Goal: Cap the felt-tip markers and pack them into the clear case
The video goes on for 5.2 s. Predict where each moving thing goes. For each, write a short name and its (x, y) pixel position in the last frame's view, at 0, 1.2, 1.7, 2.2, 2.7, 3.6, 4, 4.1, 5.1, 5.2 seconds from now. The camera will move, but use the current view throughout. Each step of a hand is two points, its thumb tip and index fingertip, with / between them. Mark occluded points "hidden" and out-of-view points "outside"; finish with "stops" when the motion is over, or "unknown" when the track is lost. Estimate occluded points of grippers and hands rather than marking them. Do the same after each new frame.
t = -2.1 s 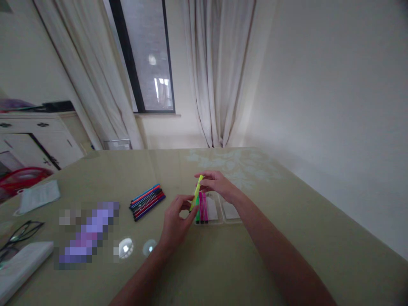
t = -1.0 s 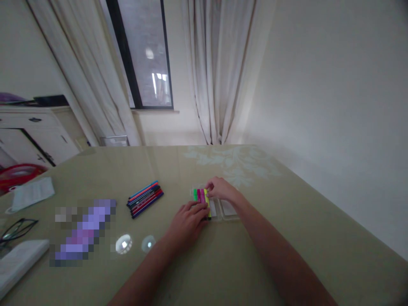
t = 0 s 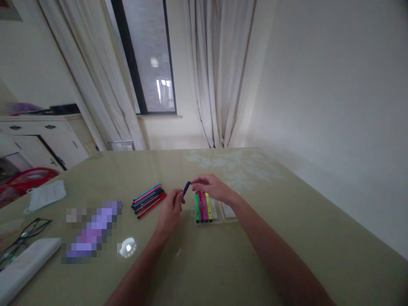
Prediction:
dark purple marker: (184, 192) (213, 205) (212, 205) (213, 198) stops
red marker: (152, 207) (152, 207) (152, 207) (167, 198) (198, 201) (217, 205) (216, 204) (217, 204) (214, 201) (214, 201)
brown marker: (150, 205) (150, 205) (150, 205) (150, 205) (150, 205) (150, 205) (150, 205) (150, 205) (194, 199) (196, 201)
left hand: (181, 192)/(184, 197) (214, 225)/(216, 204) (213, 218)/(214, 204) (165, 199)/(164, 200) (199, 191)/(199, 191) (218, 224)/(222, 210) (219, 225)/(223, 213) (219, 223)/(223, 210) (197, 188)/(199, 191) (201, 190)/(202, 193)
right hand: (193, 186)/(192, 186) (211, 194)/(209, 193) (213, 201)/(210, 194) (214, 200)/(211, 193) (198, 185)/(197, 187) (214, 194)/(212, 193) (215, 202)/(212, 194) (216, 202)/(212, 194) (203, 187)/(201, 186) (201, 187)/(199, 186)

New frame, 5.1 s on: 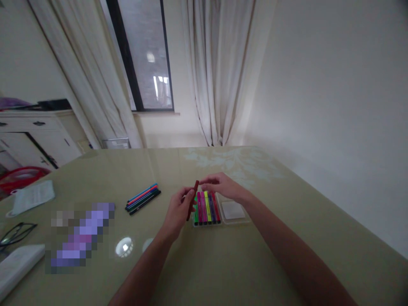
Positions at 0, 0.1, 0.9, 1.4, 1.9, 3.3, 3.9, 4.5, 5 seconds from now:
clear plastic marker case: (221, 209) (221, 209) (221, 209) (220, 207) (218, 208) (215, 208) stops
brown marker: (193, 200) (194, 203) (196, 204) (225, 202) (220, 205) (219, 207) (214, 202) stops
black marker: (145, 202) (145, 202) (145, 202) (145, 202) (145, 202) hidden (190, 193) (199, 200) (221, 204)
left hand: (196, 189)/(197, 191) (199, 190)/(200, 193) (203, 193)/(201, 195) (220, 227)/(223, 211) (215, 225)/(222, 207) (164, 194)/(164, 192) (189, 187)/(191, 189) (201, 194)/(204, 188) (218, 224)/(222, 208)
right hand: (201, 187)/(200, 186) (199, 187)/(198, 186) (201, 186)/(198, 182) (219, 187)/(218, 185) (216, 191)/(214, 188) (217, 202)/(214, 198) (209, 190)/(207, 187) (202, 182)/(202, 180) (217, 187)/(215, 188)

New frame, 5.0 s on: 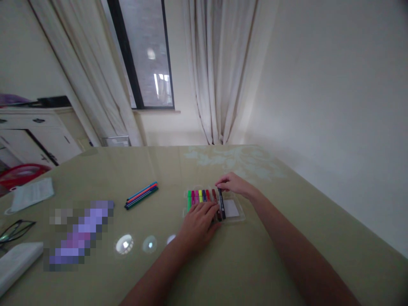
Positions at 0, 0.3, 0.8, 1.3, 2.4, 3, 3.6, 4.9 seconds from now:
clear plastic marker case: (213, 205) (210, 204) (209, 203) (208, 205) (208, 202) (204, 201) stops
dark green marker: (142, 199) (142, 199) (142, 199) (142, 199) (220, 188) (216, 202) stops
left hand: (218, 224)/(222, 207) (214, 222)/(221, 207) (213, 223)/(221, 209) (168, 190)/(169, 186) (215, 214)/(212, 196) (215, 219)/(211, 201) (215, 219)/(215, 205) (165, 190)/(165, 186)
right hand: (217, 186)/(215, 187) (215, 190)/(213, 189) (215, 199)/(211, 192) (214, 199)/(210, 190) (215, 173)/(215, 176) (213, 188)/(211, 186) (210, 192)/(210, 188) (214, 196)/(210, 189)

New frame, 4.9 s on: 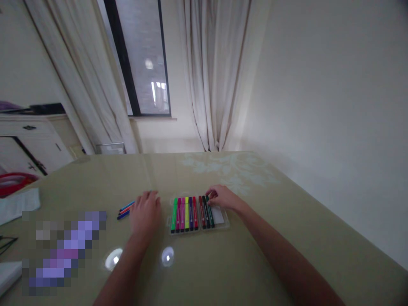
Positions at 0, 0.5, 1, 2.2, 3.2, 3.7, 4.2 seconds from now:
dark blue marker: (124, 215) (154, 201) (196, 204) (214, 210) stops
orange marker: (126, 212) (126, 212) (126, 212) (126, 212) (155, 201) (198, 197) (203, 201)
left hand: (160, 199)/(160, 195) (150, 202)/(150, 202) (195, 201)/(194, 197) (210, 228)/(216, 215) (147, 203)/(148, 203) (189, 199)/(190, 199) (200, 207)/(201, 195)
right hand: (209, 204)/(206, 197) (208, 203)/(205, 197) (194, 190)/(195, 190) (210, 198)/(208, 196) (211, 190)/(209, 190) (199, 190)/(198, 192) (200, 184)/(201, 181)

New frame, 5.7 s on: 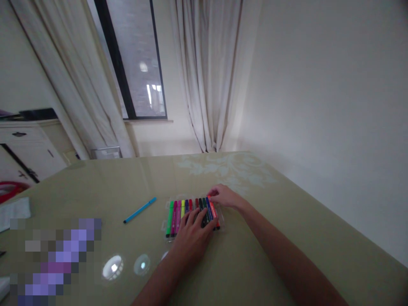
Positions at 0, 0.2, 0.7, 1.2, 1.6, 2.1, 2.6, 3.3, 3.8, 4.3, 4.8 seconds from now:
yellow marker: (183, 209) (183, 209) (183, 209) (183, 209) (183, 209) (183, 209) (183, 209) (183, 209) (183, 209) (183, 209) (191, 215)
dark purple marker: (187, 207) (187, 207) (187, 207) (187, 207) (187, 207) (187, 207) (187, 207) (187, 207) (187, 207) (187, 207) (194, 214)
red marker: (191, 206) (191, 206) (191, 206) (191, 206) (191, 206) (191, 206) (191, 206) (191, 206) (191, 206) (191, 206) (197, 215)
brown marker: (197, 204) (197, 204) (197, 204) (197, 204) (197, 204) (197, 204) (197, 204) (197, 204) (197, 204) (197, 204) (202, 217)
black marker: (201, 204) (201, 204) (201, 204) (201, 204) (201, 204) (201, 204) (201, 204) (201, 204) (201, 204) (201, 204) (204, 215)
dark green marker: (205, 205) (205, 205) (205, 205) (205, 205) (205, 205) (205, 205) (205, 205) (205, 205) (205, 205) (205, 205) (207, 216)
light blue marker: (140, 210) (140, 210) (149, 203) (206, 200) (216, 205) (219, 209) (219, 215) (219, 217) (218, 211) (218, 211) (216, 201)
left hand: (206, 232)/(217, 218) (207, 232)/(219, 219) (150, 203)/(152, 198) (198, 206)/(199, 204) (216, 223)/(213, 209) (216, 231)/(217, 213) (215, 231)/(220, 217) (216, 231)/(218, 216) (218, 227)/(219, 214) (187, 209)/(185, 206) (186, 200)/(184, 198)
right hand: (210, 199)/(207, 198) (213, 203)/(209, 199) (215, 203)/(211, 201) (213, 197)/(209, 198) (218, 193)/(215, 190) (216, 199)/(214, 192) (213, 203)/(212, 199) (215, 203)/(211, 204) (218, 199)/(212, 197) (219, 204)/(218, 203) (217, 199)/(216, 201)

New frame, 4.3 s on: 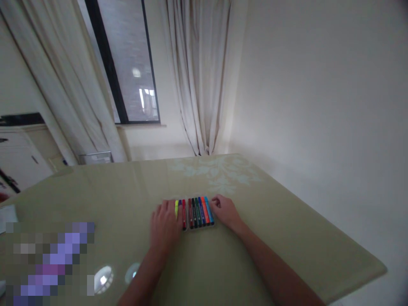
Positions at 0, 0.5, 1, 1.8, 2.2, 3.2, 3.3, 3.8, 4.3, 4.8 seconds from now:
clear plastic marker case: (187, 213) (192, 209) (195, 214) (199, 216) (198, 215) (194, 211) (194, 211) (191, 211) (193, 207) (209, 206)
dark blue marker: (201, 212) (197, 205) hidden hidden hidden hidden hidden hidden hidden hidden
orange marker: (205, 211) (202, 202) hidden hidden hidden hidden hidden hidden hidden hidden
light blue marker: (209, 210) (207, 200) hidden hidden hidden hidden hidden hidden hidden hidden
left hand: (180, 208)/(178, 206) (178, 200)/(177, 199) (189, 210)/(190, 201) (187, 212)/(192, 205) (189, 211)/(191, 203) (192, 213)/(190, 207) (193, 214)/(191, 209) (193, 215)/(193, 208) (192, 213)/(191, 206) (205, 228)/(205, 214)
right hand: (210, 203)/(209, 202) (208, 197)/(207, 199) (204, 202)/(204, 188) (208, 204)/(206, 201) (207, 205)/(206, 201) (208, 204)/(206, 202) (208, 204)/(205, 200) (203, 211)/(193, 202) (208, 202)/(206, 203) (213, 201)/(210, 204)

